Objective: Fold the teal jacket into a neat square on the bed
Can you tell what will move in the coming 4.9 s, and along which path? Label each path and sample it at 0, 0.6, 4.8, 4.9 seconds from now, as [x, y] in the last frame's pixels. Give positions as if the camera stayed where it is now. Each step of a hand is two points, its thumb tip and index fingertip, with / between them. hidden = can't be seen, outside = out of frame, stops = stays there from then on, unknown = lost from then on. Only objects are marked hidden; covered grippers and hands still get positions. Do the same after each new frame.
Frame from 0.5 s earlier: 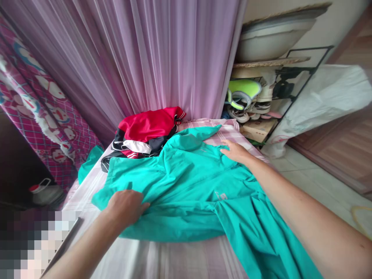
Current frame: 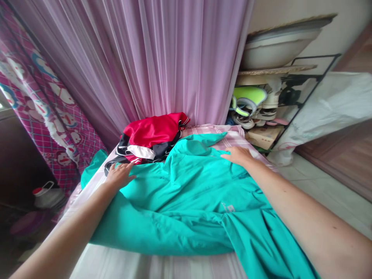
teal jacket: [189, 198] [198, 183] [190, 203] [190, 203]
left hand: [135, 175]/[135, 166] [153, 156]/[154, 146] [139, 157]/[138, 148] [142, 155]/[141, 145]
right hand: [220, 155]/[223, 152] [247, 152]/[245, 149] [231, 149]/[235, 140] [228, 148]/[233, 138]

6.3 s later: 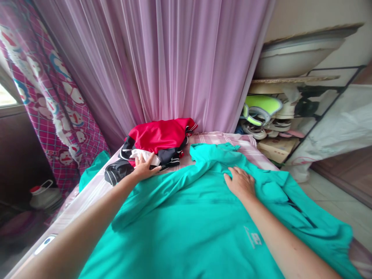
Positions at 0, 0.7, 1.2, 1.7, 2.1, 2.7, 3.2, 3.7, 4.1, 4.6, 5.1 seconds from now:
teal jacket: [198, 223] [198, 223] [198, 223] [193, 212] [202, 206] [196, 211] [194, 218] [192, 231] [195, 235] [195, 237] [198, 236]
left hand: [161, 167]/[152, 153] [157, 164]/[153, 148] [162, 161]/[163, 152] unknown
right hand: [227, 173]/[228, 168] [227, 173]/[227, 169] [230, 171]/[229, 166] [256, 170]/[263, 168] [246, 177]/[244, 166] [244, 210]/[240, 193] [257, 254]/[247, 229] outside outside [236, 273]/[231, 236] outside

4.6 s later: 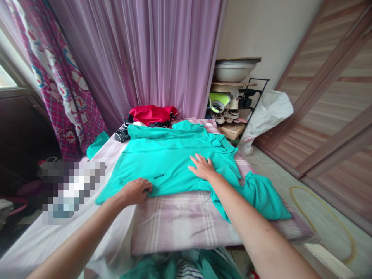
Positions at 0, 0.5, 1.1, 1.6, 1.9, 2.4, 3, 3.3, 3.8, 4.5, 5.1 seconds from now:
teal jacket: [173, 158] [174, 155] [176, 155] [174, 154] [174, 159] [174, 159] [171, 159] [173, 160] [171, 155] [170, 149] [168, 146]
left hand: [143, 192]/[149, 194] [132, 180]/[133, 177] [132, 176]/[132, 174] [121, 177]/[121, 180] [119, 201]/[116, 204] [109, 198]/[106, 203] [120, 148]/[120, 146] [132, 128]/[134, 124] [135, 115]/[132, 115] [140, 165]/[141, 157] [137, 167]/[135, 161]
right hand: [189, 164]/[190, 156] [190, 184]/[187, 178] [187, 175]/[185, 173] [192, 184]/[192, 184] [195, 192]/[189, 191] [192, 187]/[191, 191] [202, 142]/[199, 140] [192, 126]/[195, 121] [193, 116]/[195, 117] [208, 152]/[208, 148] [217, 163]/[218, 158]

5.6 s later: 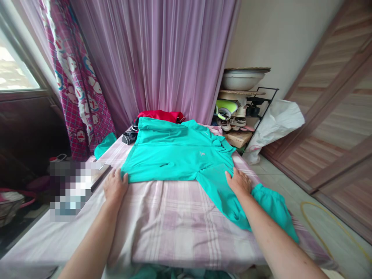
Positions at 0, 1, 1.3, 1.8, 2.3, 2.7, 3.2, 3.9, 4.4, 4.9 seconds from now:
left hand: [126, 172]/[120, 168] [121, 175]/[121, 168] [121, 175]/[121, 168] [121, 176]/[122, 169] [121, 176]/[123, 169] [127, 173]/[129, 169] [137, 176]/[136, 169] [135, 174]/[137, 171] [166, 169]/[163, 162] [138, 170]/[136, 165]
right hand: [228, 172]/[233, 168] [233, 196]/[235, 198] [214, 177]/[218, 182] [202, 192]/[198, 195] [199, 181]/[193, 181] [194, 184]/[190, 185] [210, 166]/[213, 161] [204, 170]/[204, 164] stops

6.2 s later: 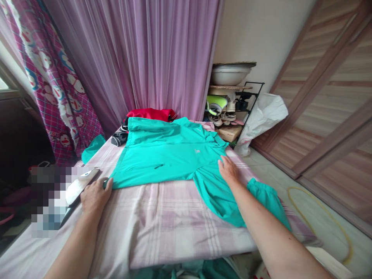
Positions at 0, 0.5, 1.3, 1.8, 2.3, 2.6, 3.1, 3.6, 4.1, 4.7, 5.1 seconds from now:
left hand: [111, 178]/[107, 179] [114, 181]/[108, 177] [116, 182]/[110, 177] [118, 183]/[113, 177] [119, 185]/[113, 179] [117, 185]/[111, 178] [121, 183]/[117, 175] [122, 184]/[121, 176] [121, 184]/[121, 176] [121, 184]/[121, 176] [121, 185]/[121, 179]
right hand: [220, 162]/[220, 157] [231, 160]/[232, 158] [236, 158]/[235, 160] [231, 159]/[232, 158] unknown

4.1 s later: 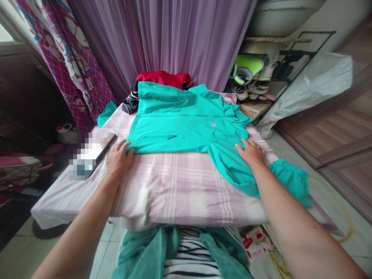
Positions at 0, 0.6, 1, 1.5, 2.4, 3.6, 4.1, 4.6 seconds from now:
left hand: [132, 149]/[132, 142] [132, 150]/[132, 142] [132, 150]/[132, 145] [134, 145]/[134, 145] [147, 145]/[144, 138] [131, 141]/[129, 139] [126, 144]/[123, 146] [121, 145]/[121, 143]

